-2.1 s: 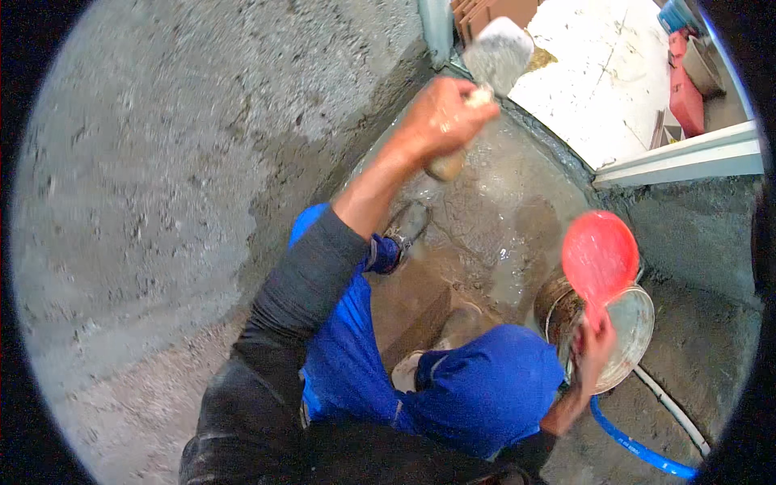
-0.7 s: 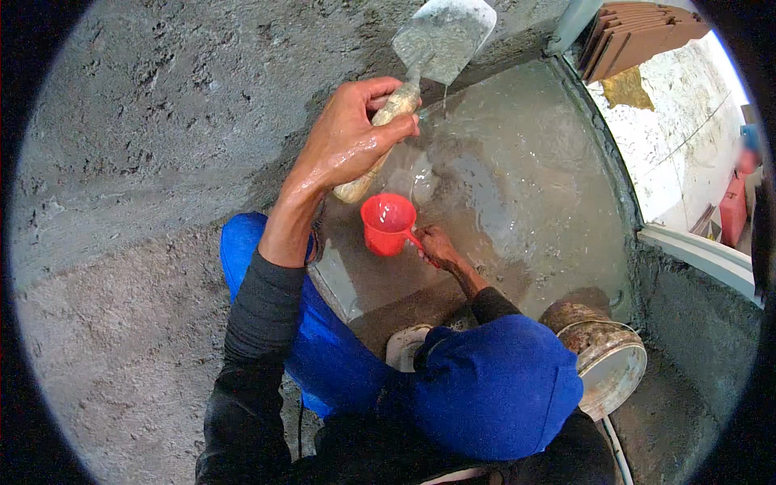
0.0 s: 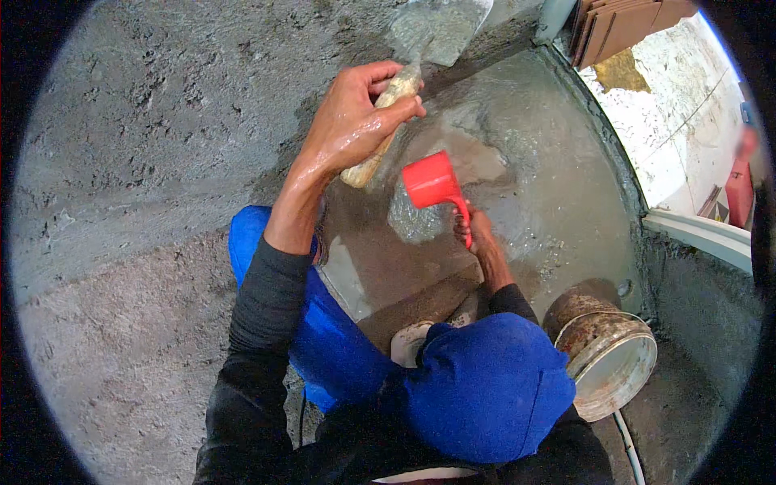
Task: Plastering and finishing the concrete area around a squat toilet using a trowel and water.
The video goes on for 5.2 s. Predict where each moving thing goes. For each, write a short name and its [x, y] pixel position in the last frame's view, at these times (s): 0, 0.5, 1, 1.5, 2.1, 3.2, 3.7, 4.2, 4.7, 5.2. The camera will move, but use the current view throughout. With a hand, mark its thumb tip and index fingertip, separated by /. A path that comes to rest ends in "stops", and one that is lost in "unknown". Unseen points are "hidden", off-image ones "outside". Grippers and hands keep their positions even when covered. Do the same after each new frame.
wooden-handled metal trowel: [413, 65] [487, 48] [566, 74] [565, 63] [373, 92] [261, 133] [306, 110] [432, 23] [530, 31] [546, 57]
red plastic water dipper: [433, 182] [559, 173] [653, 386] [609, 364] [571, 270] [353, 220] [389, 192] [454, 172] [571, 203] [629, 376]
left hand: [418, 103]/[419, 91] [484, 83]/[480, 71] [570, 104]/[563, 98] [574, 98]/[562, 95] [379, 122]/[374, 112] [264, 174]/[268, 151] [307, 159]/[314, 138] [436, 69]/[442, 51] [537, 57]/[536, 52] [549, 83]/[544, 74]
right hand: [465, 203]/[454, 212] [572, 223]/[555, 227] [621, 403]/[624, 402] [598, 390]/[588, 397] [584, 320]/[573, 321] [374, 221]/[384, 238] [414, 202]/[412, 219] [476, 194]/[465, 207] [568, 247]/[559, 249] [608, 390]/[606, 400]

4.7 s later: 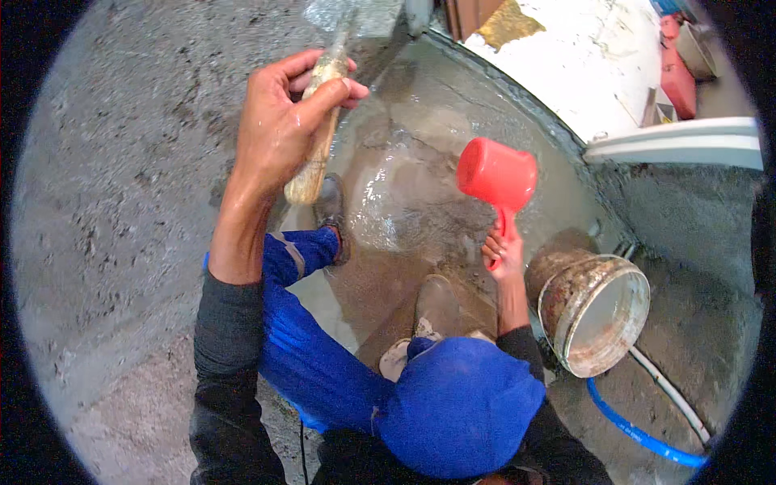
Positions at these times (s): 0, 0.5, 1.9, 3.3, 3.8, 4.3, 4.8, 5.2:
wooden-handled metal trowel: [336, 56] [378, 63] [297, 115] [416, 87] [404, 93] [390, 101] [378, 105] [372, 96]
red plastic water dipper: [497, 176] [630, 312] [496, 209] [589, 311] [607, 315] [479, 246] [585, 260] [605, 323]
left hand: [349, 79]/[355, 70] [388, 88]/[387, 79] [307, 133]/[311, 121] [414, 118]/[416, 103] [404, 124]/[396, 113] [391, 132]/[382, 117] [376, 138]/[368, 125] [375, 129]/[368, 117]
right hand: [512, 218]/[502, 225] [613, 334]/[616, 343] [532, 232]/[537, 221] [585, 329]/[577, 338] [604, 365]/[588, 368] [506, 264]/[497, 274] [596, 309]/[576, 318] [590, 343]/[594, 346]

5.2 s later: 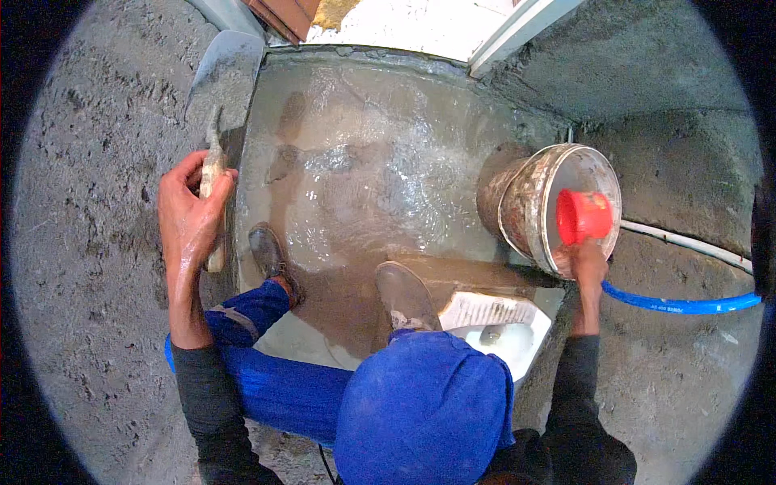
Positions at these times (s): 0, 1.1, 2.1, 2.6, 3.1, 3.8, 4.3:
wooden-handled metal trowel: [215, 145] [199, 162] [190, 189] [212, 167] [202, 162] [174, 165] [165, 206]
red plastic water dipper: [583, 217] [393, 155] [290, 94] [571, 108] [567, 211] [586, 164] [387, 42]
left hand: [231, 172]/[224, 164] [213, 189]/[205, 175] [199, 219]/[194, 206] [220, 199]/[215, 183] [219, 183]/[210, 171] [188, 196]/[180, 183] [180, 228]/[174, 218]
right hand: [578, 244]/[585, 245] [428, 185]/[425, 198] [317, 110]/[307, 118] [578, 171]/[559, 185] [557, 222]/[559, 222] [611, 213]/[606, 214] [429, 53]/[429, 59]

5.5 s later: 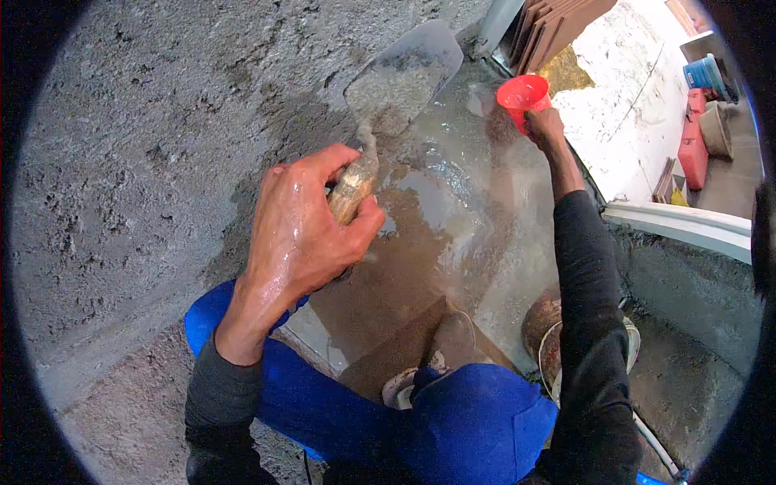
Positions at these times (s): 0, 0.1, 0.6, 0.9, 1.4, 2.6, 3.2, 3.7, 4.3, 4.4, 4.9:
wooden-handled metal trowel: [367, 149] [356, 151] [374, 148] [423, 135] [464, 120] [439, 113] [376, 147] [383, 146] [376, 144] [367, 144] [374, 145]
red plastic water dipper: [524, 98] [511, 104] [551, 156] [600, 194] [596, 359] [515, 258] [402, 169] [413, 154] [422, 173] [399, 182] [403, 222]
left hand: [363, 199]/[353, 177] [357, 199]/[347, 177] [372, 192]/[361, 170] [422, 179]/[408, 152] [460, 162]/[447, 138] [442, 156]/[421, 124] [377, 201]/[365, 174] [383, 199]/[373, 170] [379, 184]/[374, 162] [369, 186]/[365, 163] [379, 185]/[368, 166]
right hand: [522, 112]/[526, 123] [517, 120]/[520, 132] [539, 185]/[547, 184] [580, 233]/[589, 223] [580, 378]/[586, 377] [526, 296]/[514, 306] [425, 181]/[430, 198] [434, 162]/[435, 179] [428, 199]/[430, 211] [407, 205]/[409, 220] [411, 241]/[421, 242]

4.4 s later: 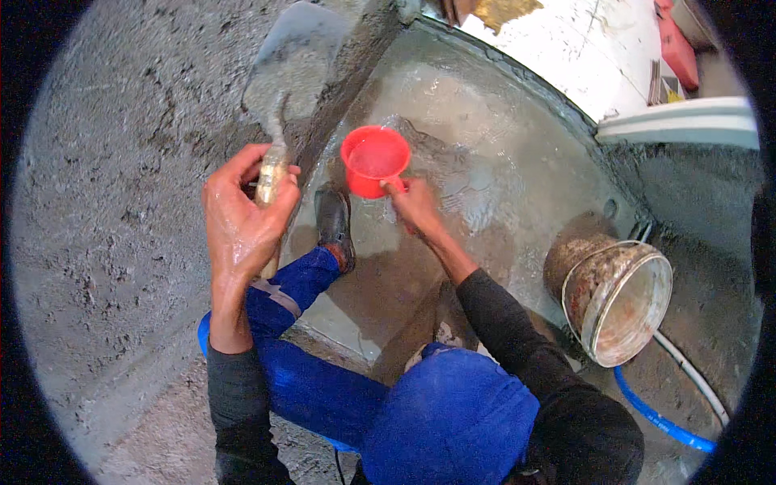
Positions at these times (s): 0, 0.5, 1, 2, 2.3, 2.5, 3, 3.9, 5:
wooden-handled metal trowel: [278, 143] [281, 142] [299, 131] [319, 130] [326, 125] [327, 116] [383, 104] [387, 98] [368, 106]
red plastic water dipper: [375, 160] [389, 200] [402, 199] [539, 193] [675, 298] [626, 306] [626, 291] [522, 265] [604, 296]
left hand: [289, 177]/[285, 159] [295, 174]/[287, 160] [311, 167]/[298, 147] [323, 167]/[324, 145] [326, 159]/[328, 140] [325, 154]/[326, 131] [378, 140]/[380, 120] [386, 123]/[382, 107] [365, 136]/[362, 120]
right hand: [387, 180]/[397, 194] [402, 214]/[415, 212] [411, 211]/[424, 212] [573, 226]/[549, 238] [662, 331]/[657, 334] [612, 330]/[615, 332] [627, 316]/[619, 324] [517, 293]/[513, 299] [588, 299]/[587, 303]

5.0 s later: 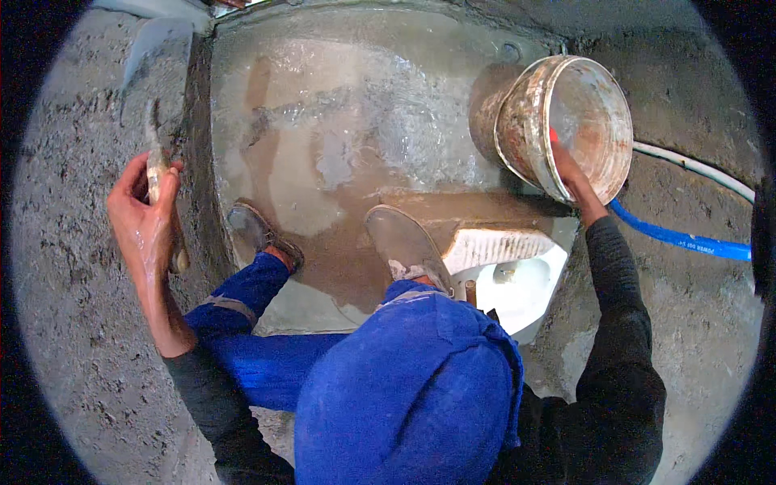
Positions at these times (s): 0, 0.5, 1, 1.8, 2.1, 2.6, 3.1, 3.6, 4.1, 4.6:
wooden-handled metal trowel: [155, 147] [161, 144] [157, 141] [156, 169] [166, 165] [258, 142] [302, 102] [263, 70] [262, 69] [256, 56]
red plastic water dipper: [553, 137] [607, 106] [343, 50] outside [608, 72] [544, 131] hidden hidden hidden hidden
left hand: [167, 169]/[162, 158] [177, 165]/[167, 154] [172, 165]/[163, 153] [169, 193]/[163, 179] [181, 188]/[177, 179] [274, 149]/[281, 154] [240, 192]/[206, 147] [181, 207]/[162, 165] [191, 212]/[172, 160] [181, 209]/[170, 167]
right hand: [539, 150]/[542, 154] [640, 156]/[629, 167] [398, 73]/[394, 92] [438, 29]/[414, 40] [623, 120]/[606, 131] [385, 134]/[380, 112] [303, 114]/[315, 104] [267, 74]/[279, 63] [265, 75]/[281, 70] [260, 61]/[268, 51]

